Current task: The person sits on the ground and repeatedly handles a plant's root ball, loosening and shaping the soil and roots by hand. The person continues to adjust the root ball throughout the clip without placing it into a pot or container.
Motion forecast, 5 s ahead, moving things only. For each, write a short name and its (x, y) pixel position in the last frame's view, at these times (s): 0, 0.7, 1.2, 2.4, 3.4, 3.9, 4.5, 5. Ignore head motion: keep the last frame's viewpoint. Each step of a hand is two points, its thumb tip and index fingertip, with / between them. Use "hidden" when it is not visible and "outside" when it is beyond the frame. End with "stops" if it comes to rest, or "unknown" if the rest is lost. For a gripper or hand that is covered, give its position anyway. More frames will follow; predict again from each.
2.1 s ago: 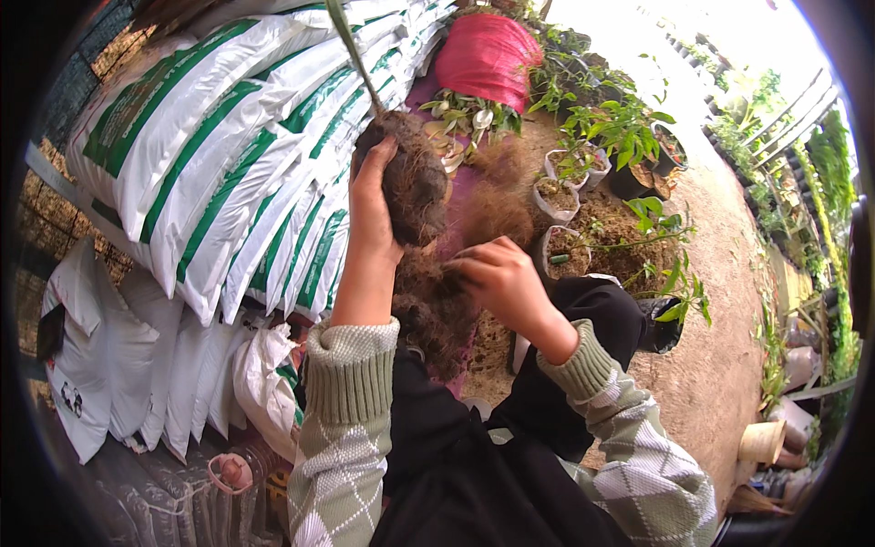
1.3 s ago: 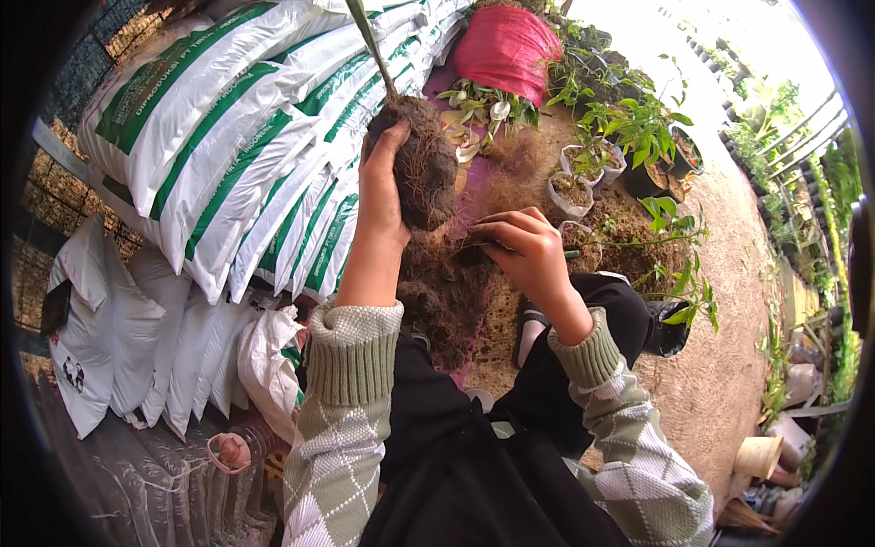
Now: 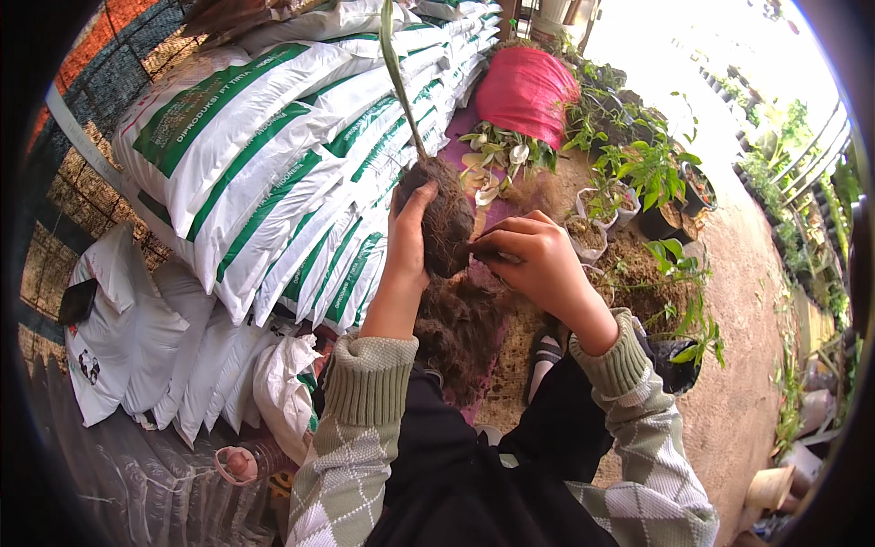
single-leaf plant with soil root ball: (439, 215) (463, 234) (451, 226) (474, 213) (484, 232) (475, 226) (463, 211) (448, 218)
small dark soil clump: (485, 250) (482, 217) hidden hidden hidden hidden hidden hidden
left hand: (430, 184)/(438, 176) (430, 203)/(476, 207) (450, 213)/(451, 200) (485, 211)/(472, 179) (480, 219)/(483, 194) (487, 219)/(477, 183) (468, 188)/(454, 173) (457, 188)/(444, 176)
right hand: (488, 260)/(481, 246) (485, 229)/(485, 207) (493, 231)/(478, 207) (492, 262)/(498, 232) (512, 254)/(515, 220) (506, 263)/(519, 215) (486, 266)/(493, 242) (453, 366)/(465, 344)

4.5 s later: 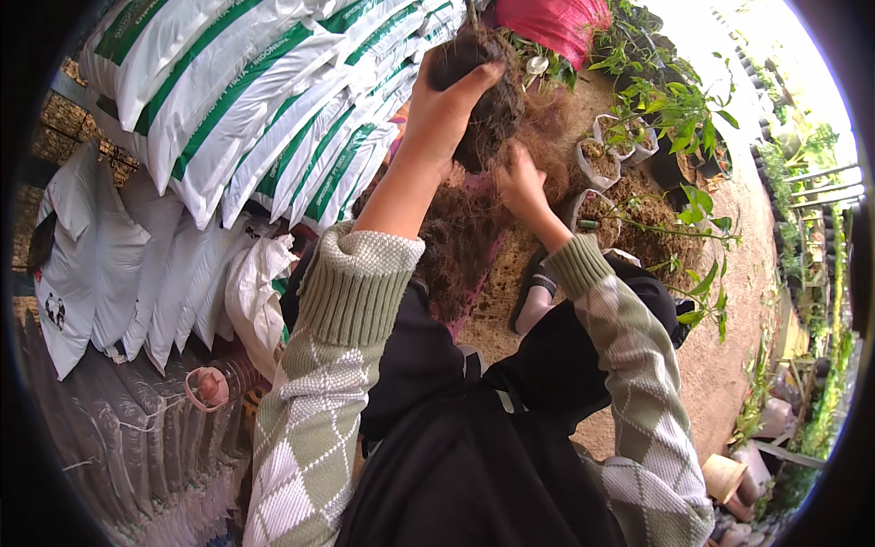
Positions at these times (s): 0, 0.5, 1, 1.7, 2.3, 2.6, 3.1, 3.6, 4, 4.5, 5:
single-leaf plant with soil root ball: (481, 96) (463, 99) (447, 99) (456, 109) (464, 114) (466, 144) (466, 147) (482, 138) (474, 129) (471, 123) (483, 111)
large dark soil clump: hidden (446, 266) (451, 254) (469, 234) (557, 121) (542, 91) (500, 120) hidden hidden hidden hidden
left hand: (494, 66)/(475, 52) (481, 62)/(463, 51) (466, 65)/(448, 55) (445, 65)/(463, 68) (433, 69)/(470, 67) (443, 87)/(481, 98) (430, 95)/(479, 108) (489, 120)/(482, 90) (481, 114)/(476, 81) (480, 113)/(467, 74) (517, 142)/(454, 77)
right hand: (492, 170)/(503, 145) (439, 276)/(453, 253) (443, 265)/(461, 250) (470, 241)/(479, 236) (576, 130)/(560, 91) (547, 111)/(562, 70) (511, 152)/(506, 111) (504, 148)/(515, 111) (498, 176)/(508, 124) (517, 174)/(509, 123) (541, 147)/(544, 99)

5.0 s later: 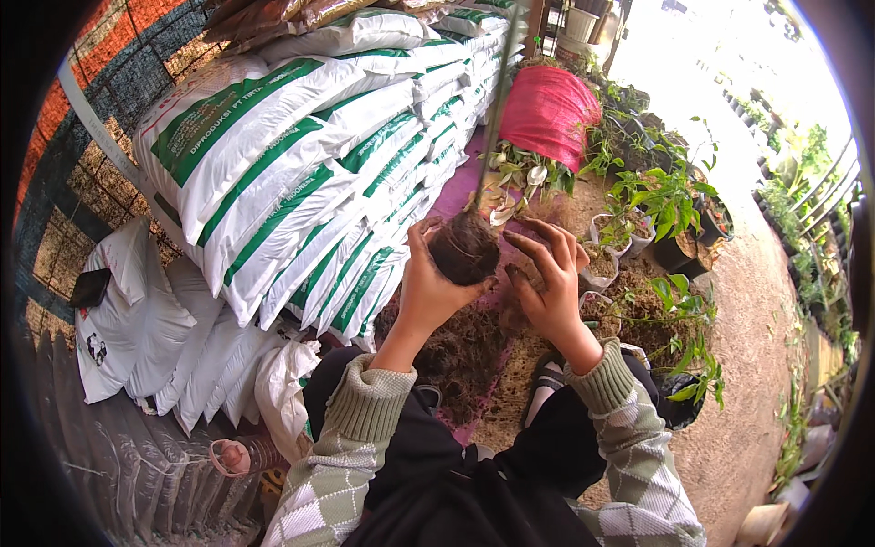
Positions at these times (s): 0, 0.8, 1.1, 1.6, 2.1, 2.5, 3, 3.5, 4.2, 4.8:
single-leaf plant with soil root ball: (465, 250) (495, 277) (494, 277) (495, 280) (495, 279) (493, 274) (492, 273) (481, 270) (485, 276) (470, 270)
left hand: (493, 274)/(441, 223) (489, 302)/(440, 213) (492, 307)/(444, 211) (497, 309)/(453, 214) (497, 305)/(466, 219) (500, 302)/(452, 210) (502, 303)/(452, 208) (498, 294)/(421, 205) (487, 258)/(463, 208) (450, 238)/(475, 228)
right hand: (512, 276)/(509, 237) (486, 303)/(479, 274) (482, 318)/(473, 291) (492, 298)/(485, 273) (489, 289)/(485, 279) (503, 282)/(496, 267) (526, 265)/(517, 251) (534, 259)/(516, 242) (538, 281)/(507, 260) (532, 287)/(497, 263)

